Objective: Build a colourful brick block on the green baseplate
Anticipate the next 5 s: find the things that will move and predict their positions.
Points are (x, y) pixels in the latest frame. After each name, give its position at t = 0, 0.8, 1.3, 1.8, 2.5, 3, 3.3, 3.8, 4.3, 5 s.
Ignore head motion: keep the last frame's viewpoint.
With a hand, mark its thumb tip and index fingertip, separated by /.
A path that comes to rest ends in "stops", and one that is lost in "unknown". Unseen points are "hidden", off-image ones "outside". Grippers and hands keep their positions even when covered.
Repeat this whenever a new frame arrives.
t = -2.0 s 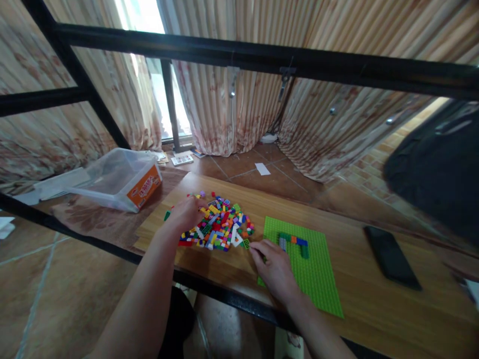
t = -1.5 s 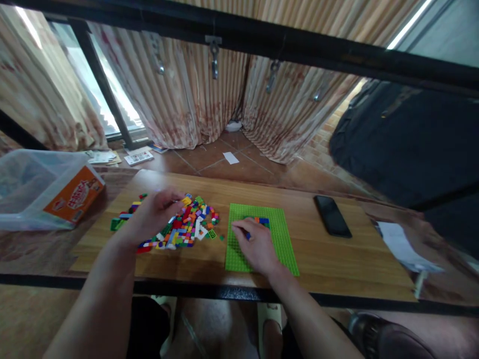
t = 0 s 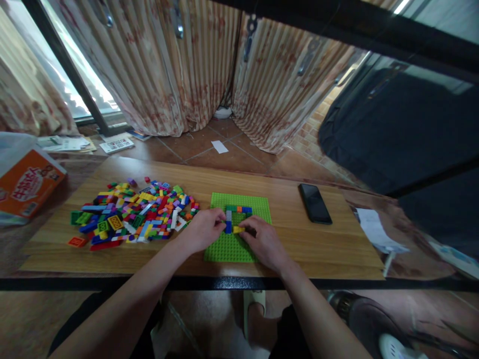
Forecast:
left hand: (223, 225)/(226, 227) (232, 227)/(225, 225) (232, 228)/(225, 224) (232, 228)/(225, 224) (230, 228)/(225, 223) (230, 226)/(225, 224) (227, 222)/(226, 224) (234, 227)/(224, 221) (234, 227)/(224, 221) (228, 216)/(224, 223)
right hand: (241, 233)/(238, 230) (238, 232)/(235, 231) (238, 233)/(235, 233) (238, 233)/(235, 233) (238, 234)/(235, 231) (241, 228)/(237, 228) (248, 224)/(244, 227) (244, 228)/(242, 231) (245, 228)/(241, 231) (259, 213)/(255, 217)

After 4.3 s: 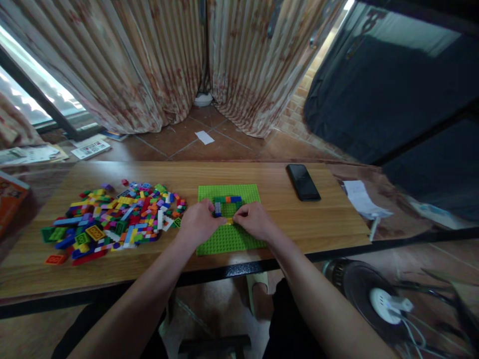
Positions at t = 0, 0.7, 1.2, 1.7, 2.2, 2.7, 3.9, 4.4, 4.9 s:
wide yellow brick: hidden hidden hidden hidden hidden hidden (176, 198) (179, 210) (188, 217)
left hand: (225, 218)/(214, 213) (217, 208)/(214, 216) (218, 207)/(214, 215) (217, 209)/(216, 214) (217, 213)/(216, 214) (137, 201)/(150, 194) (178, 204)/(183, 191) (179, 213)/(184, 203) (114, 216)/(124, 207)
right hand: (236, 217)/(232, 221) (249, 200)/(245, 205) (240, 206)/(240, 206) (242, 202)/(243, 205) (238, 199)/(240, 198) (238, 198)/(241, 197) (243, 192)/(240, 194) (238, 195)/(236, 198) (238, 197)/(236, 199)

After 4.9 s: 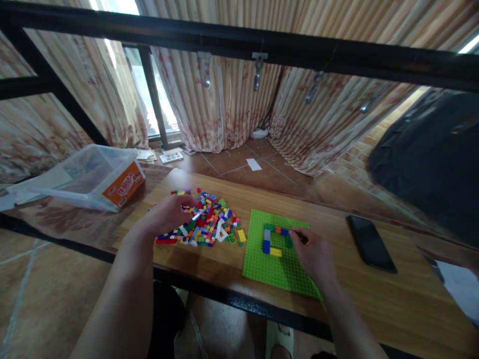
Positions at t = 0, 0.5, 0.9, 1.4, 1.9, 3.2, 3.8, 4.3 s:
dark green brick: hidden (189, 218) (207, 216) (279, 245) (298, 251) (293, 252) stops
left hand: (193, 214)/(198, 208) (188, 227)/(195, 224) (210, 224)/(208, 221) (273, 245)/(280, 245) (276, 243)/(281, 241) (283, 266)/(293, 253) stops
right hand: (292, 232)/(288, 233) (288, 232)/(284, 233) (298, 229)/(293, 230) (281, 246)/(273, 243) (293, 250)/(288, 242) (295, 247)/(293, 252) stops

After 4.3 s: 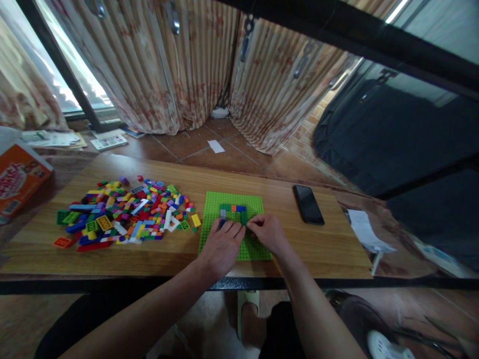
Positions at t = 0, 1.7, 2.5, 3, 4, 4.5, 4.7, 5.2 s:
left hand: (239, 241)/(245, 231) (238, 239)/(248, 236) (240, 240)/(246, 238) (229, 225)/(241, 216) (169, 182)/(173, 174) (172, 192)/(180, 184) (157, 192)/(167, 189) (78, 200)/(89, 194)
right hand: (248, 224)/(246, 228) (249, 231)/(246, 235) (248, 230)/(246, 236) (255, 218)/(254, 225) (215, 223)/(210, 223) (186, 234)/(179, 231) (189, 231)/(182, 229) (188, 226)/(186, 224)

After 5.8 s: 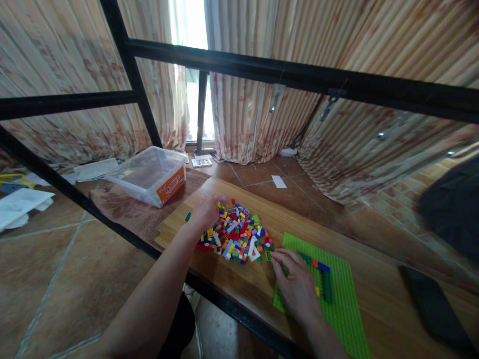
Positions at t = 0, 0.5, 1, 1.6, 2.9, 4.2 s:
small yellow brick: hidden hidden (276, 248) (284, 253) (293, 260) hidden
left hand: (215, 209)/(224, 201) (232, 210)/(235, 213) (278, 247)/(281, 248) (289, 255)/(280, 257) (294, 266)/(289, 267) (189, 180)/(191, 183)
right hand: (274, 259)/(269, 257) (276, 258)/(270, 256) (280, 251)/(276, 247) (291, 252)/(285, 251) (293, 252)/(286, 256) (226, 218)/(226, 220)

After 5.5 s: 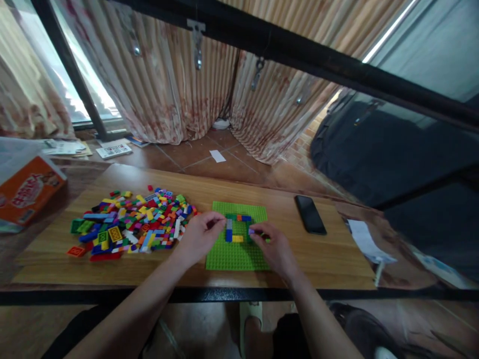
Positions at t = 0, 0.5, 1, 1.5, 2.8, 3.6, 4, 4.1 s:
left hand: (227, 222)/(227, 228) (232, 230)/(235, 235) (230, 234)/(233, 242) (229, 235)/(232, 242) (245, 240)/(245, 238) (246, 240)/(245, 242) stops

